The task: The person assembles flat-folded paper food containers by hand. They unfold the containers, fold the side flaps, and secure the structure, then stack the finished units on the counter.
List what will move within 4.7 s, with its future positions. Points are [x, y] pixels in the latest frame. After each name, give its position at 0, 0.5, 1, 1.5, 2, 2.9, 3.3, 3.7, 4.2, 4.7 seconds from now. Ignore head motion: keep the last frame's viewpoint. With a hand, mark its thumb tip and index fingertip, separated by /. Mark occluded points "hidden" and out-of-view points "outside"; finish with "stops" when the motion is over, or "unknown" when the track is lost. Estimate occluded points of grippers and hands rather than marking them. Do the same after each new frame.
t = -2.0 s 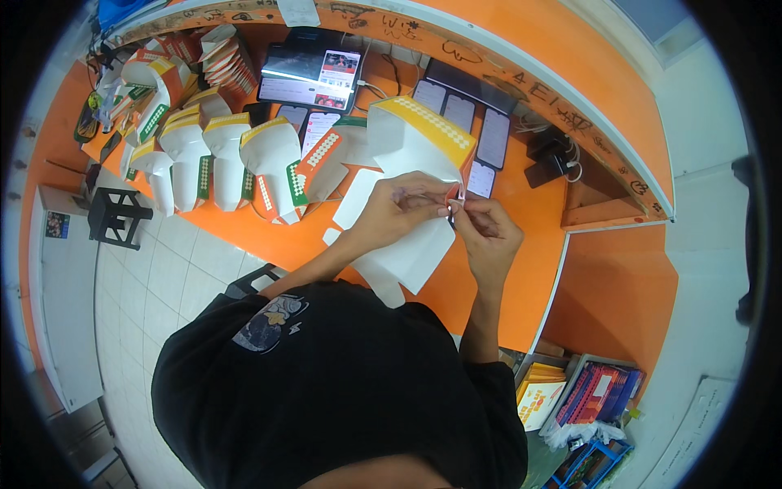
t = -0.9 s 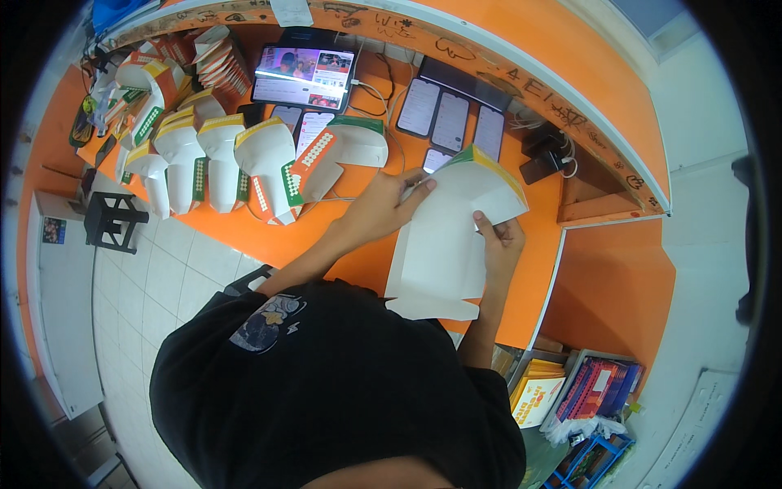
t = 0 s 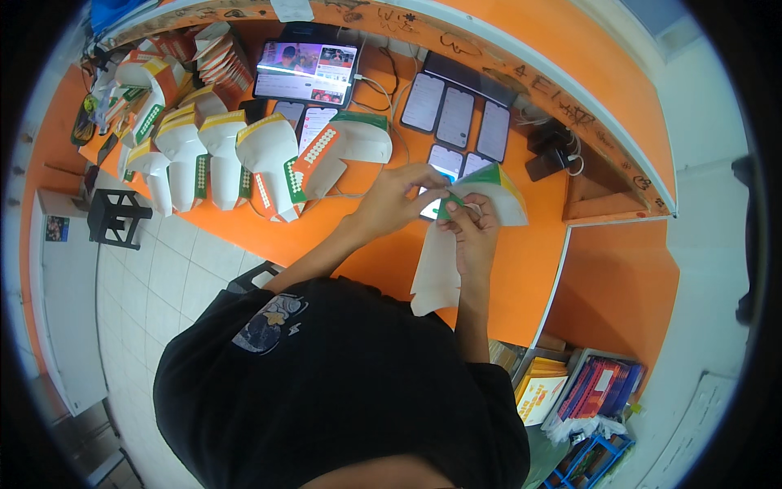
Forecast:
yellow, green and orange paper food container: [467, 222] [472, 237] [492, 245] [474, 215] [506, 172] [522, 240] [519, 242] [504, 225] [487, 163] [502, 169]
left hand: [438, 199]/[440, 191] [450, 215]/[453, 208] [457, 245]/[479, 213] [425, 220]/[449, 178] [430, 213]/[432, 199] [446, 223]/[455, 214] [445, 234]/[455, 222] [457, 240]/[467, 217] [427, 184]/[424, 151] [444, 244]/[451, 233]
right hand: [453, 207]/[458, 193] [456, 227]/[465, 211] [475, 219]/[478, 215] [468, 195]/[486, 180] [456, 228]/[458, 221] [448, 235]/[456, 217] [450, 234]/[458, 222] [458, 235]/[462, 227] [488, 227]/[504, 216] [474, 221]/[480, 208]

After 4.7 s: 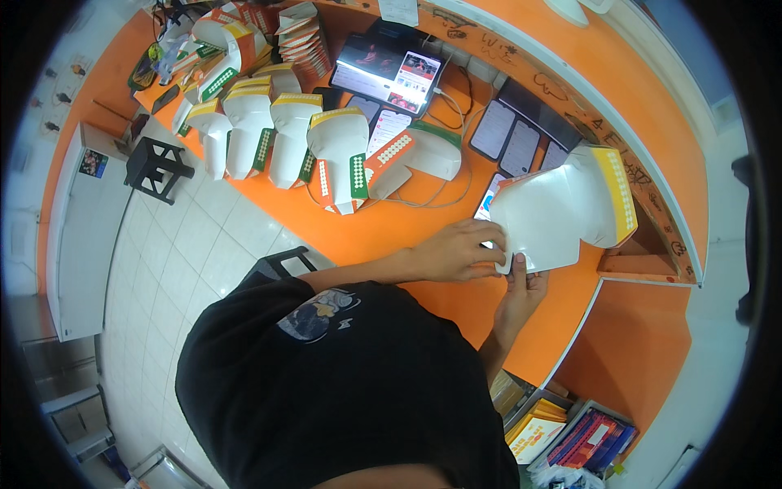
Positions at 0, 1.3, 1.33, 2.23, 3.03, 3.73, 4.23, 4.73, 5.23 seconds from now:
yellow, green and orange paper food container: [560, 210] [454, 183] [454, 183] [463, 178] [554, 202] [542, 196] [515, 210] [464, 220] [496, 230]
left hand: [493, 270]/[502, 260] [492, 245]/[499, 233] [493, 246]/[499, 233] [492, 246]/[500, 233] [489, 233]/[496, 213] [486, 244]/[502, 213] [479, 234]/[488, 214] [460, 200]/[460, 167] [456, 225]/[480, 173]
right hand: [524, 254]/[530, 243] [505, 243]/[501, 245] [505, 243]/[501, 246] [499, 251]/[502, 250] [533, 251]/[535, 254] [509, 259]/[535, 240] [515, 263]/[524, 258] [486, 281]/[498, 248] [482, 243]/[520, 213]

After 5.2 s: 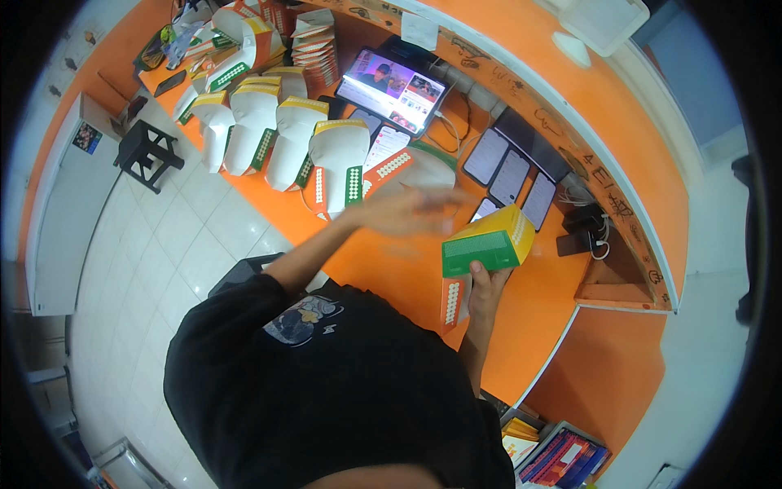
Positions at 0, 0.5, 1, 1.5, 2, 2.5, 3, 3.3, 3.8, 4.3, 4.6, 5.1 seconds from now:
yellow, green and orange paper food container: [483, 251] [453, 264] [448, 225] [400, 217] [262, 156] [228, 178] [228, 255] [228, 258] [232, 241] stops
yellow, green and orange paper food container: [409, 169] [414, 171] [414, 201] [337, 205] [226, 136] [198, 157] [200, 237] [215, 238] [225, 228] [227, 230] [223, 227] [215, 222]
left hand: [448, 242]/[474, 195] [437, 159]/[440, 144] [417, 215]/[417, 169] [338, 237]/[337, 177] [231, 176]/[233, 122] [181, 176]/[207, 137] [201, 255]/[216, 204] [206, 254]/[226, 219] [212, 225]/[231, 212] [210, 231]/[238, 205] [208, 221]/[228, 212] [204, 221]/[231, 191]
right hand: [469, 262]/[506, 237] [449, 264]/[496, 244] [425, 230]/[497, 203] [402, 225]/[403, 199] [258, 168]/[262, 148] [216, 190]/[238, 165] [221, 254]/[232, 229] [214, 256]/[233, 238] [212, 237]/[243, 228] [207, 240]/[261, 240] [206, 239]/[271, 224] [275, 174]/[310, 154]

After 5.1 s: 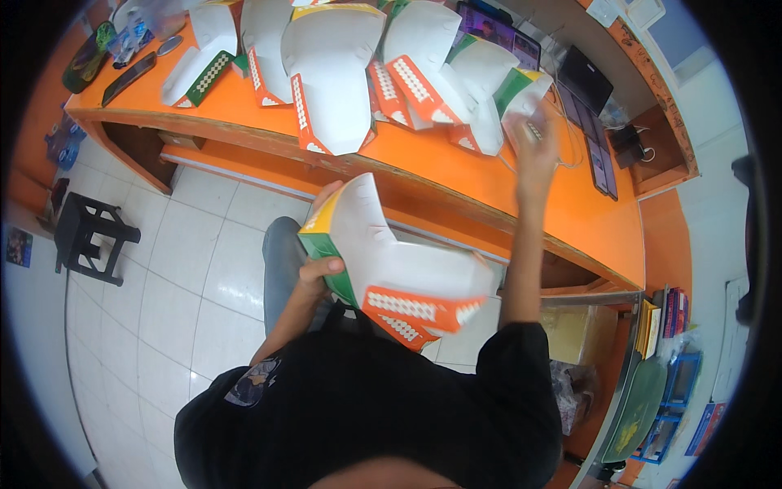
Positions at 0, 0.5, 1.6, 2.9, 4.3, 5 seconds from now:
yellow, green and orange paper food container: [397, 263] [360, 241] [360, 254] hidden hidden hidden
yellow, green and orange paper food container: [336, 259] [299, 247] [348, 234] [295, 230] [411, 183] [430, 197]
yellow, green and orange paper food container: [523, 104] [524, 108] [415, 217] [365, 245] [421, 200] hidden
yellow, green and orange paper food container: [479, 92] [479, 92] [479, 92] [481, 82] [447, 187] [457, 201]
left hand: [332, 263]/[336, 199] [293, 262]/[297, 207] [367, 251]/[339, 166] [307, 261]/[285, 163] [397, 198]/[367, 146] [419, 276]/[386, 175]
right hand: [495, 130]/[521, 103] [510, 88]/[566, 71] [371, 273]/[428, 165] [453, 57]/[505, 37] [434, 192]/[419, 147] [447, 206]/[465, 153]

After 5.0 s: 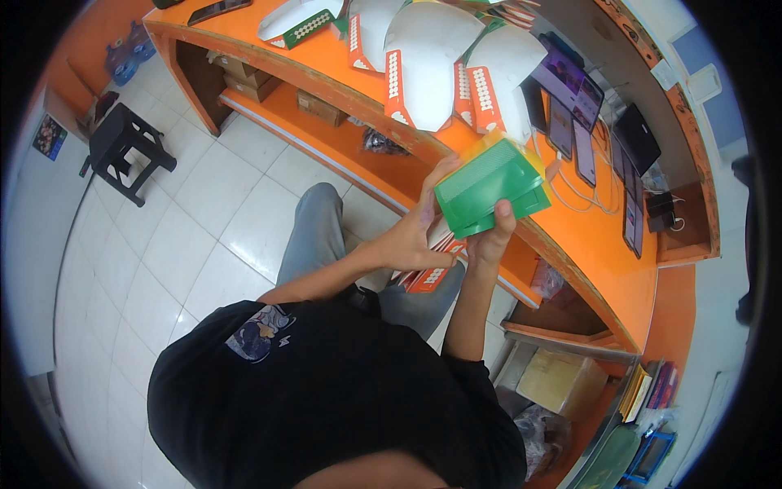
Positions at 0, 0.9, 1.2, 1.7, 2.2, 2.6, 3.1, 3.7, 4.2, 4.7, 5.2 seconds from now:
yellow, green and orange paper food container: [485, 189] [381, 195] [333, 181] [319, 167] [360, 156] [408, 180] [415, 180] [422, 193] [434, 203] [429, 188] [330, 160]
yellow, green and orange paper food container: [503, 205] [425, 218] [395, 203] [388, 184] [428, 184] [437, 198] [449, 218] hidden hidden hidden hidden
yellow, green and orange paper food container: [501, 83] [501, 83] [501, 83] [521, 76] [554, 105] [474, 182] [548, 205] [468, 206] [471, 221] [456, 197] [397, 190]
left hand: [454, 260]/[453, 157] [389, 206]/[388, 133] [339, 191]/[337, 123] [322, 166]/[323, 113] [370, 149]/[370, 100] [417, 206]/[418, 123] [428, 211]/[424, 128] [425, 203]/[430, 143] [440, 231]/[449, 153] [433, 224]/[431, 127] [343, 193]/[331, 99]
right hand: [501, 199]/[522, 164] [433, 181]/[464, 104] [485, 32]/[550, 23] [501, 43]/[552, 37] [532, 79]/[566, 48] [426, 220]/[509, 119] [528, 242]/[571, 180] [418, 233]/[497, 163] [421, 260]/[492, 170] [465, 199]/[477, 125] [502, 56]/[550, 38]

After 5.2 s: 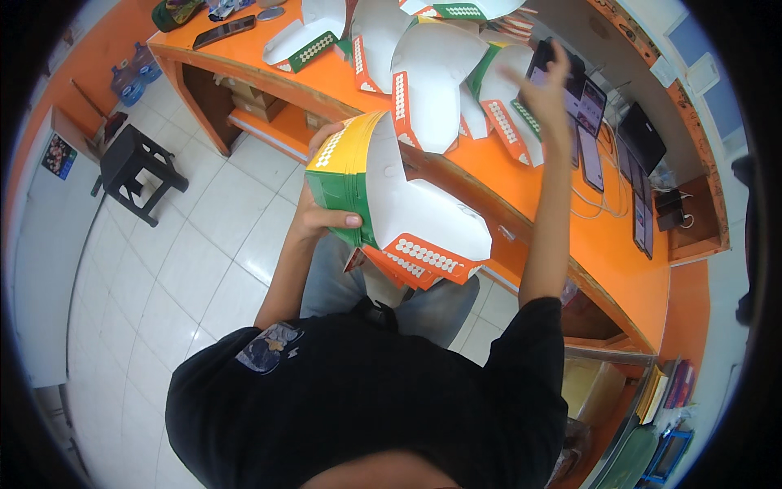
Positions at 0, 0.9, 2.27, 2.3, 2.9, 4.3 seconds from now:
yellow, green and orange paper food container: [342, 183] [428, 203] [425, 196] [424, 196] [441, 201] [379, 172]
yellow, green and orange paper food container: [507, 104] [489, 204] [490, 205] [489, 205] [474, 216] [393, 190]
left hand: [357, 216]/[340, 123] [430, 240]/[428, 140] [432, 262]/[426, 146] [432, 261]/[425, 145] [441, 251]/[434, 147] [345, 192]/[406, 167]
right hand: [504, 69]/[549, 46] [448, 245]/[522, 151] [437, 262]/[501, 164] [439, 261]/[502, 162] [414, 263]/[487, 157] [504, 205]/[501, 164]

